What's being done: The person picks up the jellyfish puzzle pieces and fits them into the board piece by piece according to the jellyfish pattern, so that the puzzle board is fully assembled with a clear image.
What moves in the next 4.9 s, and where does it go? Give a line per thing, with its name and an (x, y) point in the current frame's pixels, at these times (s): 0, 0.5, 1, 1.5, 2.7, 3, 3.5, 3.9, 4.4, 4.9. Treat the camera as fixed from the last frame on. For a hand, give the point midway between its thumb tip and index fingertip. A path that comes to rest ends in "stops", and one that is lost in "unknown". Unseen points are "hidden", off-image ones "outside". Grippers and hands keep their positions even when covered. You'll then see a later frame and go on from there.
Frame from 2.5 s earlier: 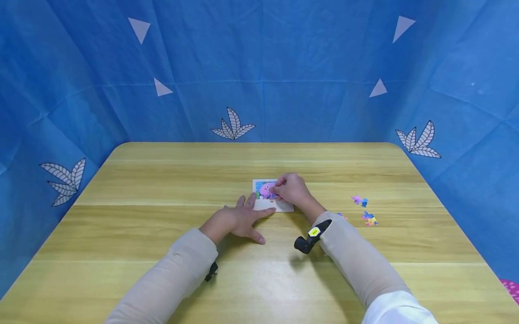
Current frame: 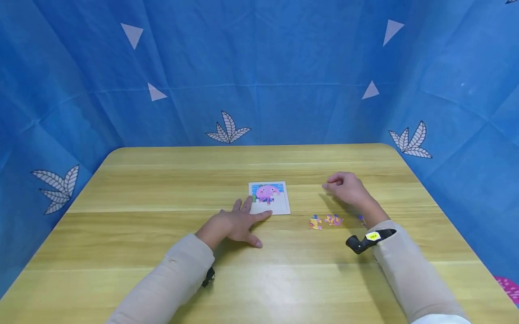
pink and blue puzzle piece: (355, 202) (355, 202) (354, 201) (354, 200) (314, 193) (302, 193) (282, 196) stops
right hand: (326, 184) (346, 191) (352, 199) (351, 195) (317, 190) (304, 190) (284, 190) (281, 191) stops

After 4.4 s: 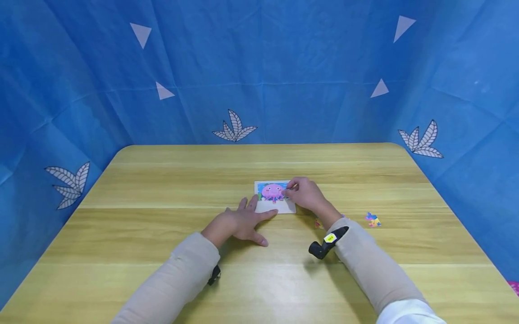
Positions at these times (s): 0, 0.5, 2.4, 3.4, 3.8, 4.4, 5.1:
right hand: (286, 191) (285, 191) (287, 190) (315, 211) (323, 220) (323, 218) (323, 215)

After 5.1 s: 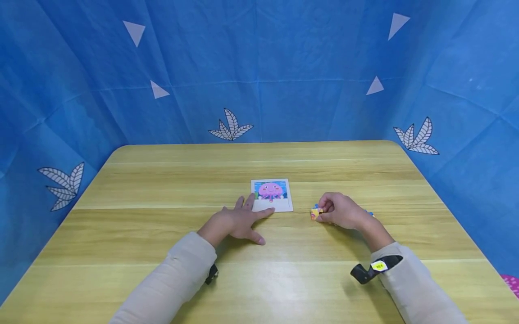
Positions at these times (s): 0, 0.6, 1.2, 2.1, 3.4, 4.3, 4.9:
yellow and orange puzzle piece: (317, 212) (308, 203) (285, 199) (264, 199) (260, 204) stops
right hand: (320, 213) (310, 201) (287, 195) (267, 196) (264, 200) (265, 201) (266, 204)

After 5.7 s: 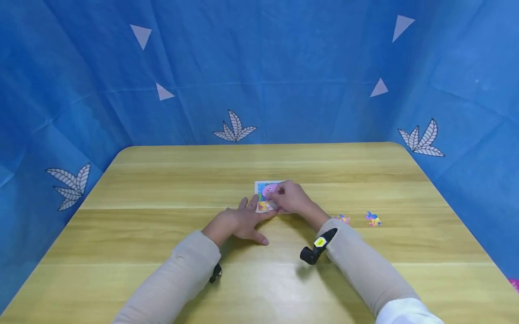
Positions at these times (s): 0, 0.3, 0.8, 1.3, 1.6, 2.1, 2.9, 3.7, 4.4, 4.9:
pink and yellow puzzle piece: (343, 220) (343, 220) (343, 220) (340, 221) (341, 220) (341, 219) (334, 206) (300, 202) (280, 202) (276, 204)
right hand: (273, 198) (293, 194) (323, 204) (340, 214) (342, 218) (343, 219) (330, 208) (298, 198) (281, 198) (276, 200)

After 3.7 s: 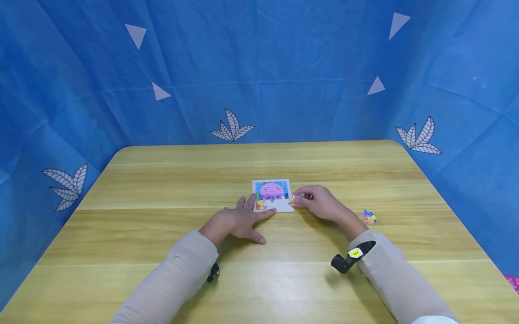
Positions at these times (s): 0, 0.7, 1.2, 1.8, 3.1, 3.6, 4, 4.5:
pink and yellow puzzle piece: (297, 201) (278, 201) (273, 203) stops
right hand: (296, 197) (279, 197) (273, 199) (277, 200) (279, 199) (293, 196) (315, 194) (342, 194)

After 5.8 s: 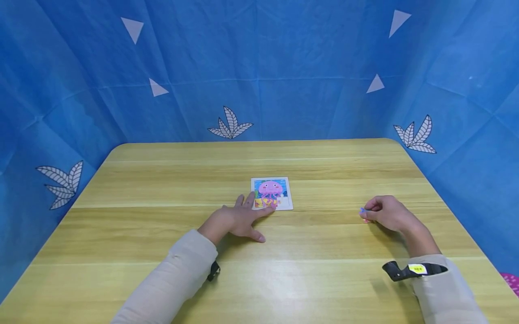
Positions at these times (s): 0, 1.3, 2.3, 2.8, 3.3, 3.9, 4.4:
blue and yellow puzzle piece: (367, 214) (367, 214) (334, 205) (304, 204) (288, 202) (283, 201) (283, 201)
right hand: (361, 212) (361, 210) (334, 200) (304, 200) (289, 198) stops

